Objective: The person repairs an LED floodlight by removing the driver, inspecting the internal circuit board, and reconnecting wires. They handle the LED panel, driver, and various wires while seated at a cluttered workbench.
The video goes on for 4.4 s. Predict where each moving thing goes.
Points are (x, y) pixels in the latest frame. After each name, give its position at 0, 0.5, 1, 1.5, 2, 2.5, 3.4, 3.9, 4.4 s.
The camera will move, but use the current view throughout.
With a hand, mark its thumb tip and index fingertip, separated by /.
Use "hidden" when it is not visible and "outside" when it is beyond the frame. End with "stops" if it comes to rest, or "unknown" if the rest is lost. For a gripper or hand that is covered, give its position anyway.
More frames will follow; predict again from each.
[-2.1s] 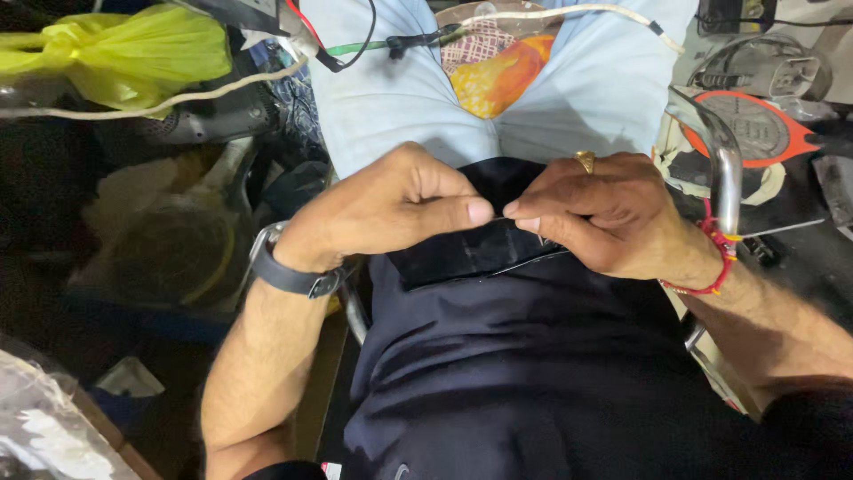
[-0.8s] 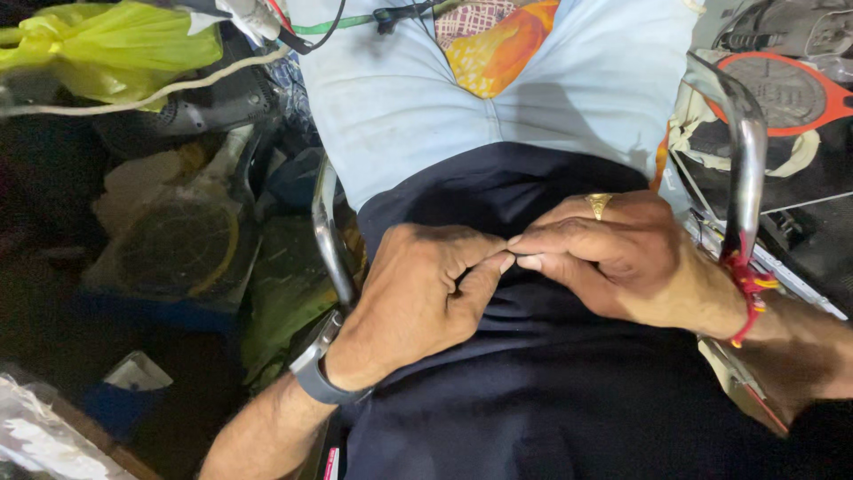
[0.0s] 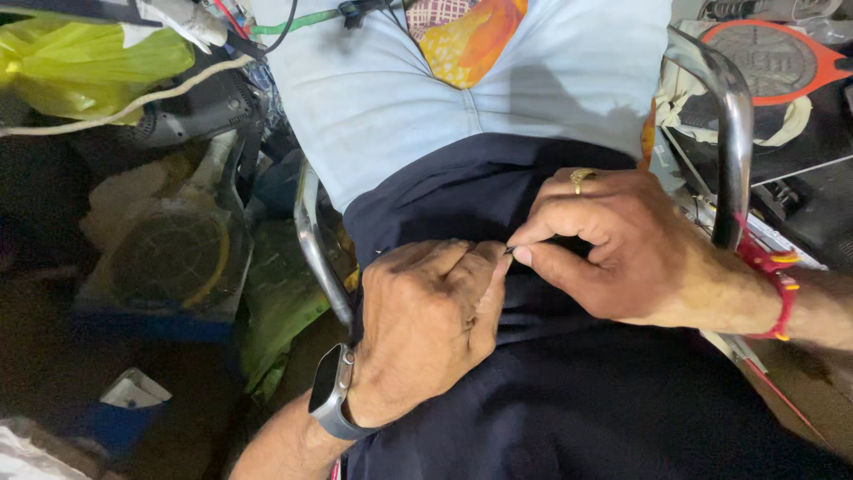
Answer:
black plastic strip: (509, 252) (525, 251) (517, 251) (521, 248) (513, 243) (495, 247) (491, 241) (474, 249) (469, 244)
left hand: (504, 267)/(492, 258) (506, 268)/(498, 252) (501, 273)/(493, 260) (497, 261)/(490, 249) (498, 260)/(492, 245) (477, 270)/(474, 248) (463, 251)/(459, 254) (447, 266)/(459, 245) (442, 250)/(442, 242)
right hand: (521, 252)/(523, 241) (554, 262)/(545, 242) (540, 238)/(533, 237) (552, 251)/(551, 220) (531, 247)/(556, 220) (519, 244)/(536, 232) (516, 241)/(530, 231) (501, 246)/(510, 236) (503, 245)/(505, 235)

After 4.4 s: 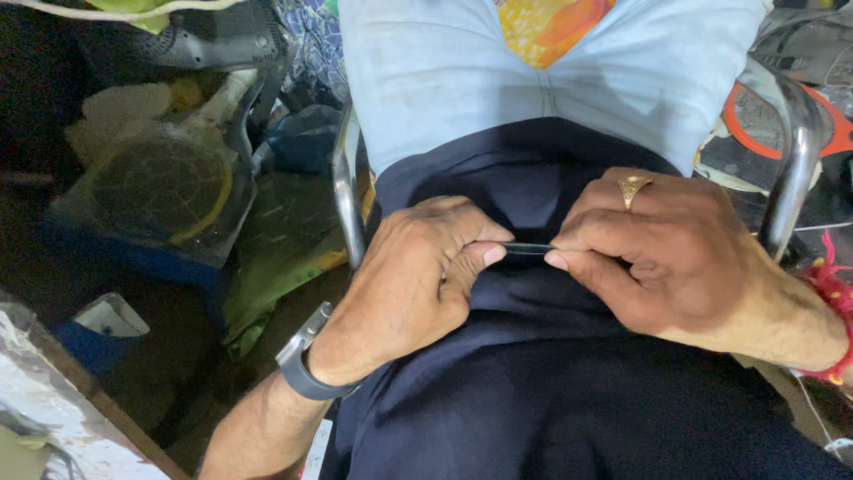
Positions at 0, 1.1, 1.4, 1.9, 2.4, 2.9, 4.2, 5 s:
black plastic strip: (526, 249) (498, 245) (504, 239) (501, 234) (493, 237) (476, 226) hidden (520, 81)
left hand: (498, 247)/(500, 240) (474, 251)/(483, 234) (476, 237)/(485, 231) (460, 229)/(457, 209) (459, 214)/(453, 214) (443, 186)/(435, 172) (446, 63)/(425, 40) (512, 25)/outside
right hand: (559, 260)/(564, 251) (525, 256)/(538, 244) (529, 252)/(540, 241) (546, 240)/(552, 230) (525, 238)/(536, 228) (524, 228)/(532, 224) unknown

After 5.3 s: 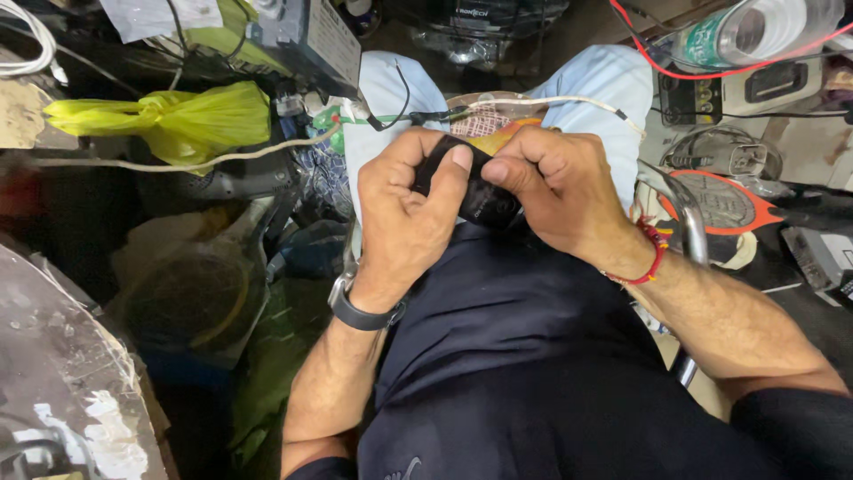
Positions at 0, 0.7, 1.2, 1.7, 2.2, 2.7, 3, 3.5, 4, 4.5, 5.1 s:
black plastic strip: (477, 187) (422, 242) hidden hidden hidden outside outside outside outside outside outside
left hand: (464, 152)/(464, 156) (396, 251)/(308, 156) unknown
right hand: (491, 163)/(499, 165) (528, 203)/(518, 153) unknown

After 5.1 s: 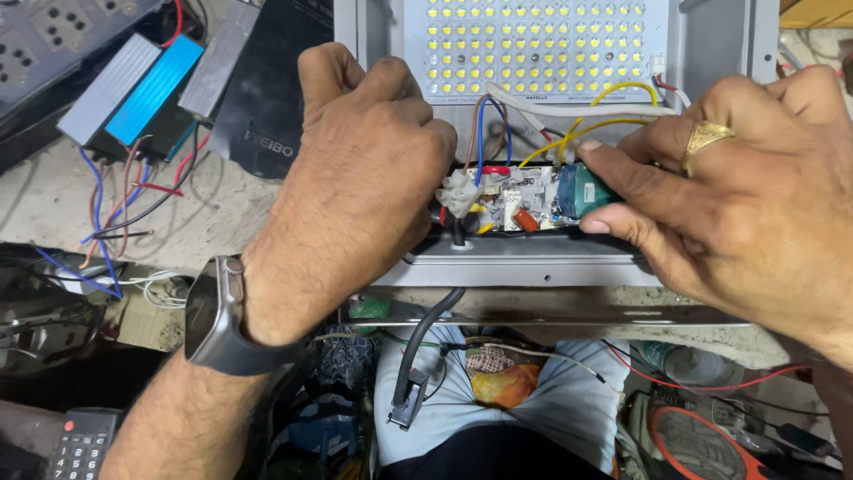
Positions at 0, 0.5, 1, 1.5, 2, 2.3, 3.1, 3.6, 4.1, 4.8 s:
black plastic strip: (507, 235) (550, 298) (521, 284) (505, 275) (524, 273) (522, 273) (547, 263) (532, 206) stops
LED driver circuit board: (546, 197) (584, 256) (564, 240) (559, 230) (564, 233) (560, 232) (557, 231) (550, 220) stops
left hand: (414, 174)/(427, 167) (462, 234)/(442, 209) (442, 234)/(450, 200) (441, 217)/(438, 206) (440, 217)/(450, 199) (450, 202)/(459, 189) (502, 265)/(543, 143) (522, 242)/(507, 119) (532, 279)/(500, 110) (490, 223)/(439, 121)
right hand: (590, 225)/(592, 152) (661, 311)/(652, 227) (649, 246)/(623, 210) (633, 236)/(611, 204) (618, 274)/(609, 203) (608, 260)/(602, 196) (603, 269)/(603, 197) (598, 255)/(597, 189) (603, 252)/(596, 183) (592, 250)/(599, 184)

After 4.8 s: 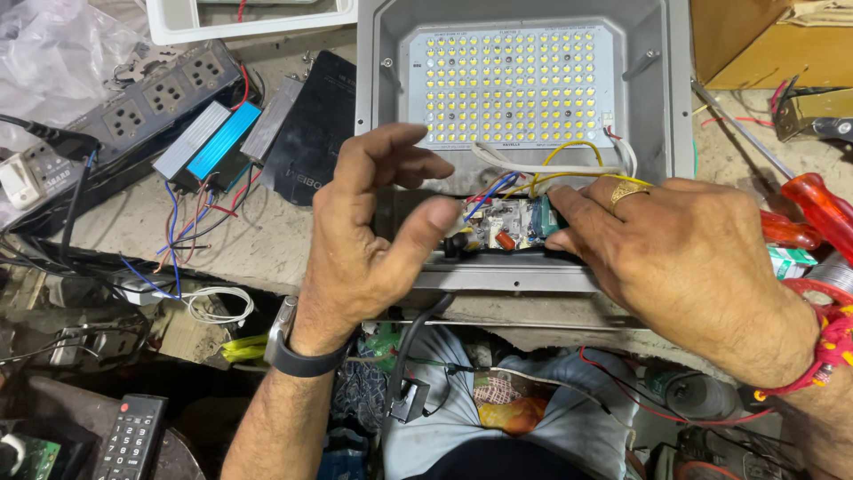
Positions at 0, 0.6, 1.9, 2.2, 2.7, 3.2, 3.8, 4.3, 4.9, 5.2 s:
LED driver circuit board: (522, 221) (522, 228) (536, 237) (537, 235) (534, 221) (550, 209) (534, 207) (527, 213) stops
left hand: (457, 215)/(421, 141) (479, 251)/(456, 219) (596, 331)/(605, 260) (616, 339)/(615, 262) (606, 294)/(603, 245) (595, 282)/(591, 232) (550, 290)/(536, 234) (547, 332)/(495, 231) (539, 333)/(490, 225) (539, 334)/(491, 229)
right hand: (560, 249)/(561, 193) (556, 254)/(556, 199) (726, 160)/(719, 134) (692, 162)/(684, 122) (653, 159)/(660, 108) (653, 227)/(651, 190) (564, 286)/(580, 203) (552, 291)/(567, 217) (572, 249)/(581, 208) (581, 248)/(584, 208)

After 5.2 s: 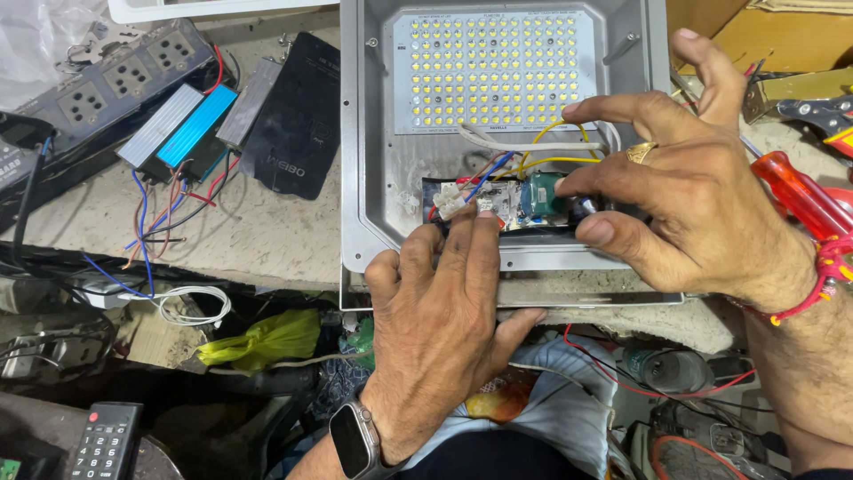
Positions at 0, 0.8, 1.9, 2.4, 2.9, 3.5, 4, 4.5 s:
left hand: (532, 320)/(484, 215) (532, 349)/(485, 280) (362, 384)/(350, 423) (360, 387)/(351, 420) (308, 375)/(311, 391) (256, 377)/(282, 367) (245, 226)/(257, 275) (259, 214)/(264, 254)
right hand: (575, 230)/(574, 193) (820, 232)/(667, 162) (754, 104)/(697, 129) (734, 98)/(710, 134) (767, 94)/(740, 117) (730, 97)/(702, 131) (753, 109)/(736, 121) unknown

